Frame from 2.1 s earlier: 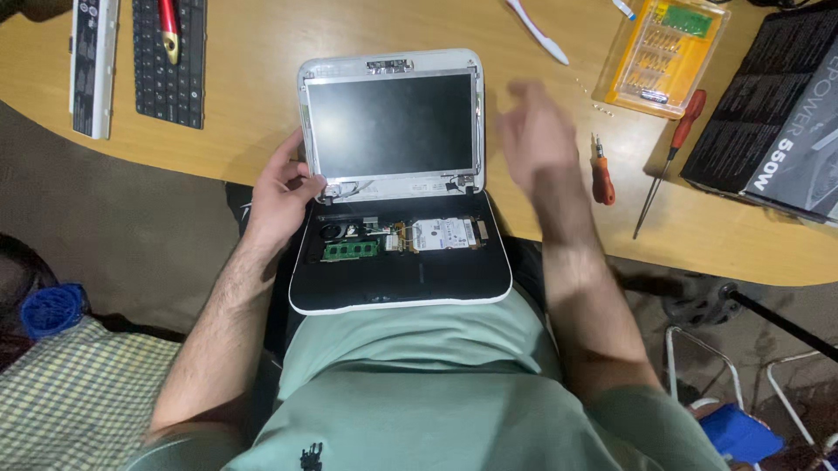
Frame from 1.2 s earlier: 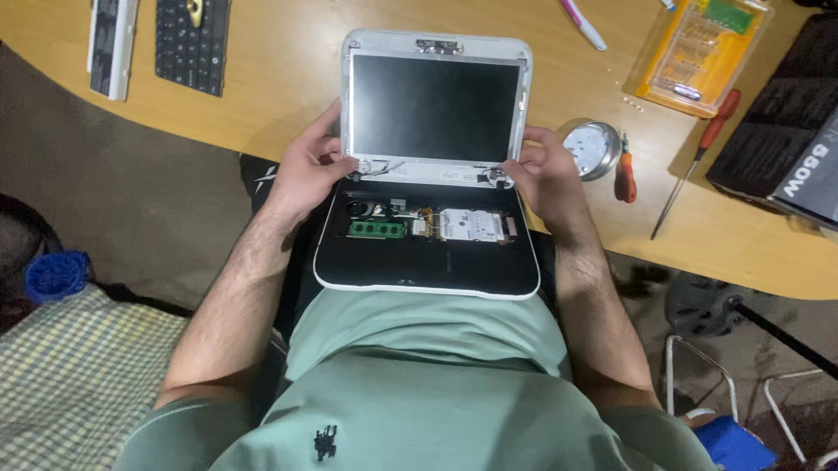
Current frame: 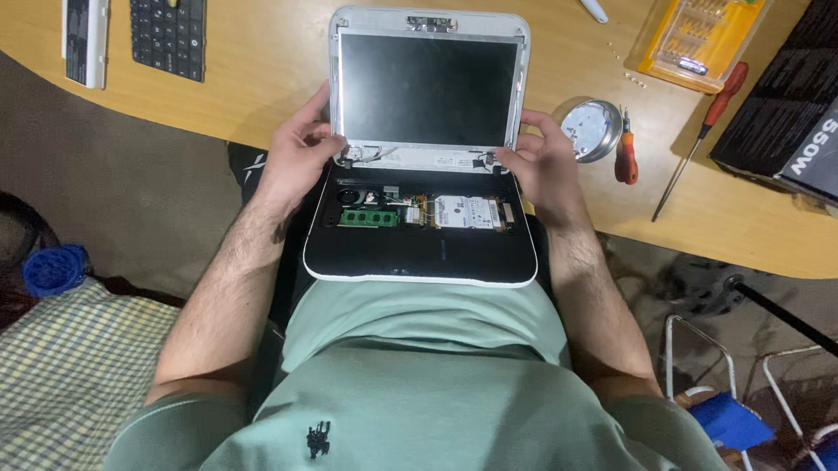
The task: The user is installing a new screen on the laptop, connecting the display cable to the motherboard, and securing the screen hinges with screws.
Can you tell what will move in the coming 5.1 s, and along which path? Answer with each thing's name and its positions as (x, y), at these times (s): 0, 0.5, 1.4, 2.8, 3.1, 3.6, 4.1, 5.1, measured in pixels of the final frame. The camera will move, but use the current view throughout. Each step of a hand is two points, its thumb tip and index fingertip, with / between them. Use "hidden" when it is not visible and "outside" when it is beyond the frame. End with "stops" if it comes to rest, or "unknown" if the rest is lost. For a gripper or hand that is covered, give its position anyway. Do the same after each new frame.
short orange-handled screwdriver: (626, 152) (626, 152) (626, 152) (660, 161) (668, 164) (679, 146) (663, 91) (647, 104)
left hand: (344, 148)/(330, 89) (345, 142)/(331, 89) (349, 149)/(342, 74) (346, 145)/(325, 83) (351, 145)/(339, 98) (349, 145)/(344, 105) (350, 145)/(341, 106) (354, 147)/(347, 113)
right hand: (497, 157)/(512, 124) (498, 155)/(518, 117) (498, 156)/(518, 86) (651, 167)/(661, 159) (676, 170)/(674, 159) (663, 146)/(674, 146) (643, 91)/(663, 85) (623, 108)/(645, 102)

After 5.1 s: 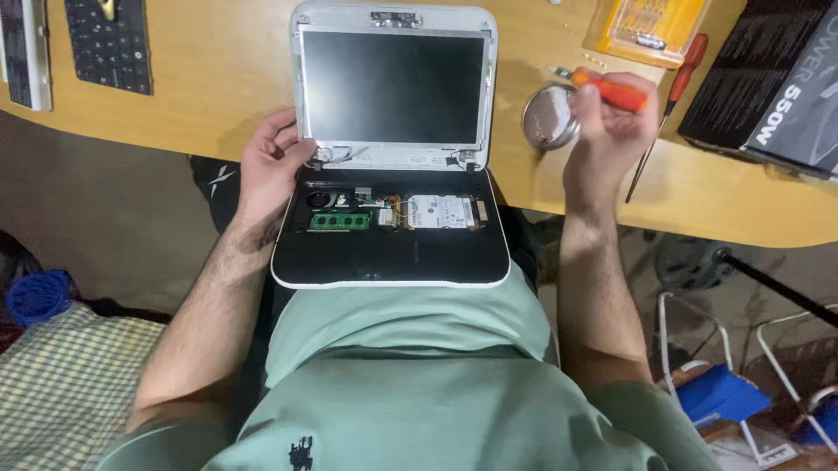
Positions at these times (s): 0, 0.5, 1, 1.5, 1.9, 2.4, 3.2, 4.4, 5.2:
short orange-handled screwdriver: (600, 86) (394, 95) (287, 98) (281, 100) (281, 103) (284, 105) (284, 108) hidden hidden
right hand: (580, 91)/(600, 84) (397, 106)/(405, 90) (306, 125)/(311, 99) (306, 124)/(307, 100) (307, 127)/(306, 102) (310, 127)/(307, 103) (309, 130)/(306, 109) (313, 164)/(310, 159) (323, 160)/(319, 156)

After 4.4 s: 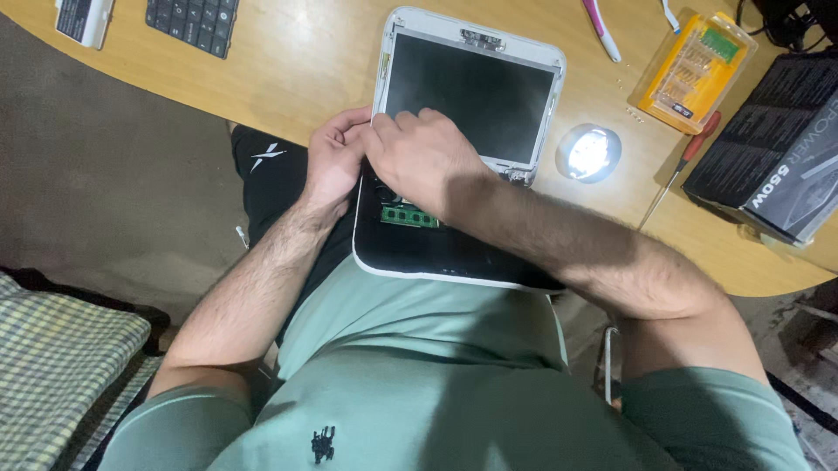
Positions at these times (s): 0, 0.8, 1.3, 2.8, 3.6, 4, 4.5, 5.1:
left hand: (381, 134)/(379, 112) (380, 154)/(381, 115) (377, 151)/(385, 118) (378, 142)/(384, 115) (385, 138)/(383, 117) (380, 141)/(382, 119) (383, 134)/(382, 118) (370, 149)/(382, 117)
right hand: (386, 157)/(385, 152) (403, 154)/(397, 151) (394, 144)/(385, 134) (385, 138)/(393, 126) (385, 135)/(403, 139) (388, 136)/(393, 122) (372, 134)/(395, 127) (394, 137)/(388, 130)

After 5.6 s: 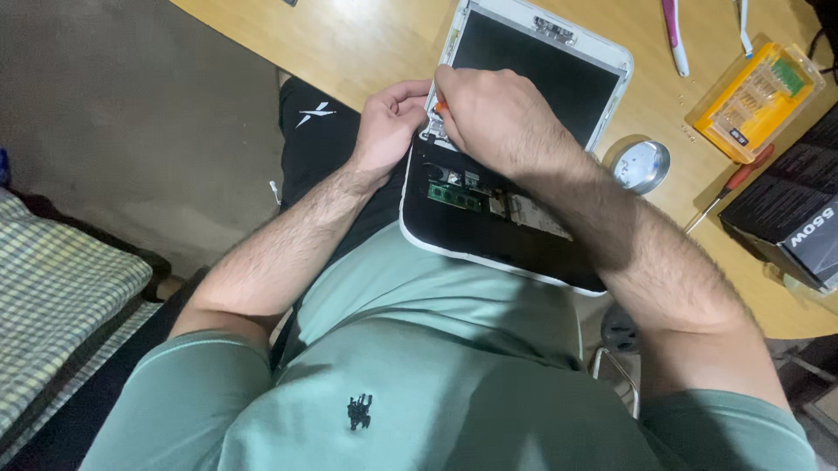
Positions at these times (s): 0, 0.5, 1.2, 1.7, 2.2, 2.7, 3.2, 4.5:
white netbook laptop: (515, 145) (515, 144) (496, 149) (488, 150) (517, 157) (506, 158) (510, 159) (480, 158)
short orange-handled screwdriver: (441, 106) (534, 153) (650, 211) (719, 167) (706, 149) (706, 163) (647, 185) (639, 113)
left hand: (426, 122)/(443, 91) (430, 117)/(446, 90) (426, 117)/(438, 70) (419, 113)/(428, 64) (519, 107)/(529, 83) (596, 133)/(620, 76) (591, 182)/(622, 82) (560, 177)/(588, 71)
right hand: (443, 112)/(455, 99) (448, 111)/(454, 94) (671, 213)/(659, 212) (704, 165)/(728, 163) (698, 146)/(709, 145) (696, 162)/(729, 165) (648, 189)/(666, 189) (625, 108)/(671, 111)

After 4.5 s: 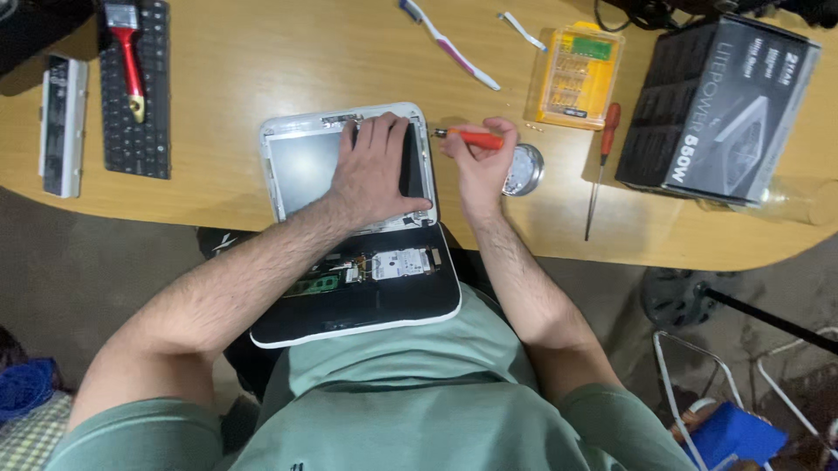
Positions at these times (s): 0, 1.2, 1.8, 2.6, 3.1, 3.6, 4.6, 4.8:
short orange-handled screwdriver: (466, 136) (459, 130) (458, 133) (457, 134) (448, 124) (422, 112) (423, 117) (424, 123)
right hand: (452, 138)/(491, 124) (444, 127)/(476, 123) (444, 137)/(472, 134) (442, 136)/(470, 135) (437, 135)/(451, 113) (423, 122)/(421, 117) (424, 119)/(451, 114) (426, 117)/(459, 113)

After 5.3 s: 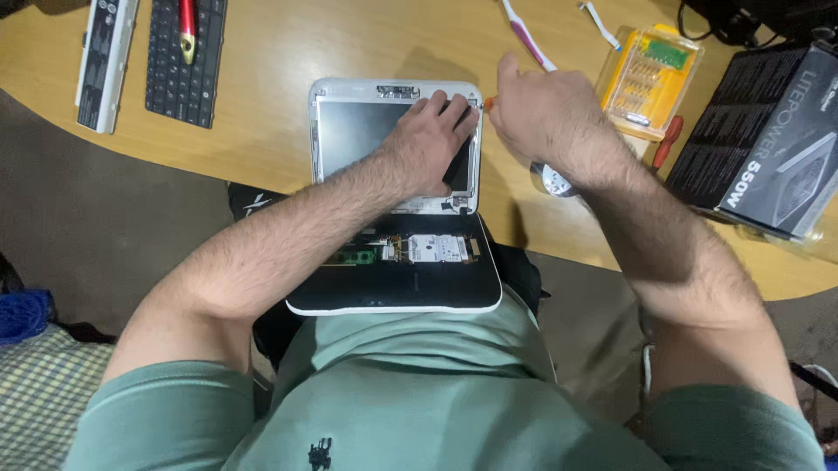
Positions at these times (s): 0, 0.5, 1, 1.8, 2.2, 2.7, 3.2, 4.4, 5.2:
white netbook laptop: (395, 203) (396, 203) (395, 202) (401, 204) (401, 204) (401, 204) (401, 204) (406, 201) (415, 199)
short orange-handled screwdriver: (488, 105) (489, 107) (488, 102) (502, 130) (553, 188) (560, 141) (559, 143) (378, 83) (353, 84)
left hand: (450, 201)/(476, 113) (447, 200)/(477, 112) (447, 202)/(475, 114) (479, 293)/(493, 235) (392, 439)/(372, 461) (312, 229)/(318, 271) (342, 208)/(353, 262) (330, 132)/(325, 124) (338, 139)/(324, 134)
right hand: (491, 103)/(518, 91) (486, 94)/(522, 100) (498, 103)/(506, 105) (495, 137)/(504, 136) (540, 186)/(546, 176) (558, 154)/(554, 136) (559, 157)/(552, 136) (361, 95)/(367, 84) (334, 82)/(344, 74)

